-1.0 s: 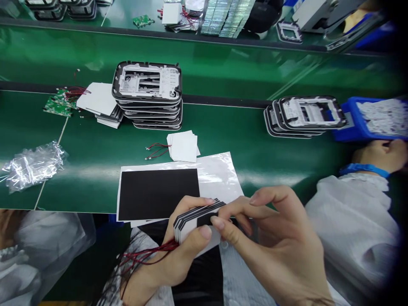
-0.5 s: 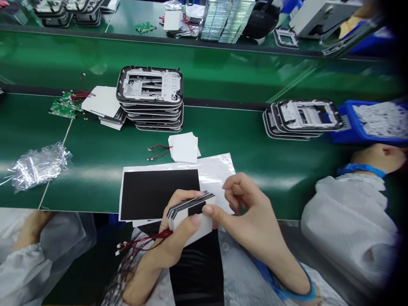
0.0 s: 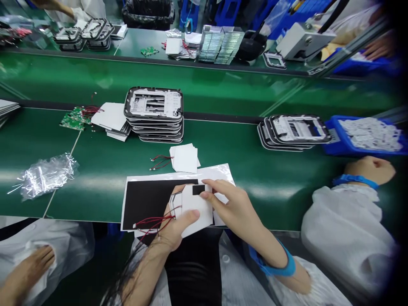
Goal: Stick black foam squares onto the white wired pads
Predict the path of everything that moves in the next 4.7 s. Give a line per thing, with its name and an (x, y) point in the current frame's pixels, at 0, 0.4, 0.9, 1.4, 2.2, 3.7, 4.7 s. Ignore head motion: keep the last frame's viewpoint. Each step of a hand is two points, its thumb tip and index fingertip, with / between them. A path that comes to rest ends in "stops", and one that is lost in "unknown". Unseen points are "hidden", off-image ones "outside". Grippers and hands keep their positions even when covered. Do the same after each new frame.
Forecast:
stack of white wired pads: (190, 212) (176, 209) (166, 204) (164, 203) (184, 199) (204, 229) (203, 230)
white wired pad: (197, 209) (183, 177) (129, 160) stops
white wired pad: hidden hidden (166, 204) (165, 204) (185, 199) (207, 233) (206, 234)
black foam square: (198, 190) (184, 162) (122, 148) (129, 151) stops
left hand: (200, 209)/(191, 187) (182, 203)/(182, 186) (168, 199)/(172, 179) (165, 196)/(167, 178) (185, 195)/(179, 175) (208, 234)/(212, 208) (211, 230)/(213, 210)
right hand: (203, 191)/(199, 184) (185, 167)/(193, 169) (125, 148)/(132, 151) (173, 175)/(176, 181) (213, 211)/(209, 215) (225, 216)/(249, 194) (222, 214)/(246, 193)

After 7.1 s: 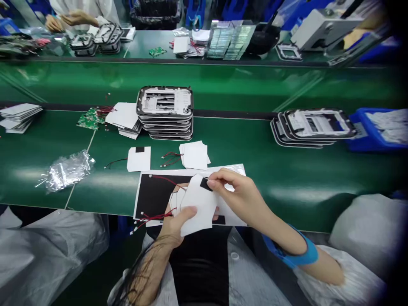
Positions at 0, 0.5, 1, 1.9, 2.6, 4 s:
stack of white wired pads: (190, 212) (167, 204) (166, 204) (203, 192) (223, 215) (213, 227)
white wired pad: (199, 197) (141, 159) (137, 159) stops
white wired pad: hidden (167, 205) (166, 205) (205, 191) (226, 215) (217, 228)
black foam square: (206, 184) (142, 145) (141, 146) stops
black foam square: hidden hidden hidden hidden (264, 217) (226, 215)
left hand: (201, 205)/(193, 182) (164, 196)/(169, 180) (164, 196)/(167, 178) (205, 186)/(197, 171) (227, 210)/(223, 194) (223, 223)/(223, 208)
right hand: (208, 179)/(209, 187) (143, 142)/(148, 150) (135, 146)/(140, 146) (228, 219)/(222, 218) (266, 214)/(271, 219) (232, 207)/(267, 197)

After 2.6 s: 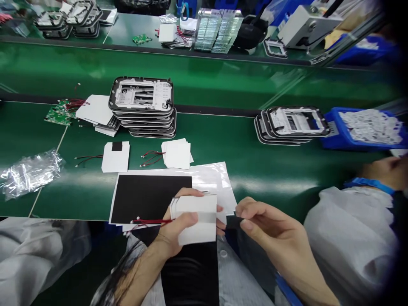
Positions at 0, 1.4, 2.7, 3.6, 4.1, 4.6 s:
stack of white wired pads: (196, 219) (182, 234) hidden (151, 215) (147, 209) (157, 186)
white wired pad: (197, 220) (179, 236) hidden (110, 169) (98, 159) (103, 151)
white wired pad: hidden hidden hidden (151, 216) (148, 210) (158, 187)
black foam square: (234, 222) (191, 226) (180, 222) (129, 151) (110, 145) (114, 144)
left hand: (199, 215)/(199, 197) (191, 230)/(195, 213) unknown
right hand: (238, 217)/(243, 221) (201, 213)/(237, 202) (195, 212)/(211, 201) (130, 150)/(136, 153) (119, 147)/(121, 141) (193, 181)/(187, 178)

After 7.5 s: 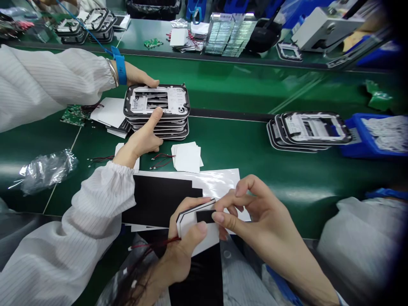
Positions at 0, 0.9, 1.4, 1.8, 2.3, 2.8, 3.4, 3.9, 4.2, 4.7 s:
stack of white wired pads: (199, 227) (198, 235) (197, 242) (195, 244) (196, 248) (191, 249) (161, 217) (157, 202) (155, 200) (168, 190)
white wired pad: (200, 230) (199, 237) (199, 242) (197, 244) (198, 247) (193, 245) (183, 204) (128, 157) stops
black foam square: (205, 217) (204, 224) (202, 229) (200, 229) (199, 230) (192, 226) (179, 188) (125, 146) (131, 147) (131, 147)
right hand: (211, 207)/(239, 201) (210, 215)/(238, 211) (212, 222)/(237, 225) (210, 223)/(234, 229) (214, 225)/(229, 234) (198, 221)/(210, 213) (178, 186)/(184, 191) (123, 142)/(130, 145) (137, 142)/(140, 124) (207, 193)/(201, 191)

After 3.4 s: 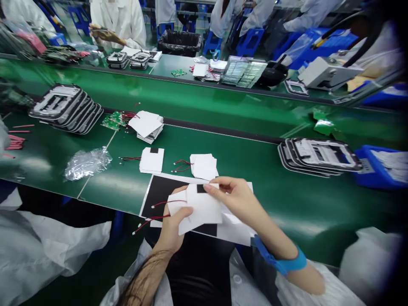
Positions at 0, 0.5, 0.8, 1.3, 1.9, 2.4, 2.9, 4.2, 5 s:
stack of white wired pads: (185, 212) (178, 200) (177, 199) (189, 192) (191, 190) (190, 187) (190, 188) (199, 193) (218, 213)
white wired pad: (204, 204) (152, 159) (156, 158) stops
black foam square: (202, 189) (152, 149) (157, 150) stops
black foam square: hidden hidden hidden hidden hidden (218, 193) (217, 193) (233, 189) (229, 208)
left hand: (193, 206)/(188, 188) (183, 197)/(176, 177) (181, 195)/(177, 177) (190, 187)/(182, 174) (195, 189)/(181, 173) (195, 185)/(185, 173) (194, 188)/(185, 173) (203, 193)/(200, 177) (217, 209)/(226, 195)
right hand: (203, 185)/(206, 192) (151, 146)/(155, 149) (166, 146)/(170, 132) (223, 200)/(216, 199) (223, 195)/(219, 199) (227, 198)/(224, 202) (224, 202)/(221, 203) (239, 195)/(239, 194) (238, 209)/(260, 190)

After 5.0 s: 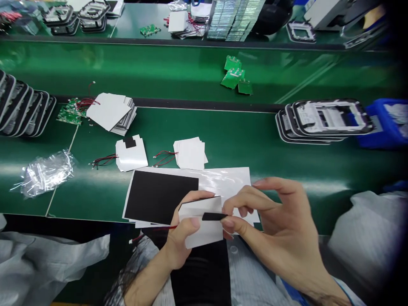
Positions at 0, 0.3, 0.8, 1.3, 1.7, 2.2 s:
stack of white wired pads: (201, 222) (204, 228) (204, 230) (204, 232) (205, 233) (206, 235)
left hand: (199, 218)/(211, 195) (205, 224)/(214, 202) (211, 225)/(215, 207) (211, 224)/(215, 208) stops
right hand: (225, 213)/(251, 191) (222, 212)/(247, 203) (223, 213)/(250, 205) (221, 215)/(247, 208) (221, 216)/(246, 210) (223, 218)/(248, 214)

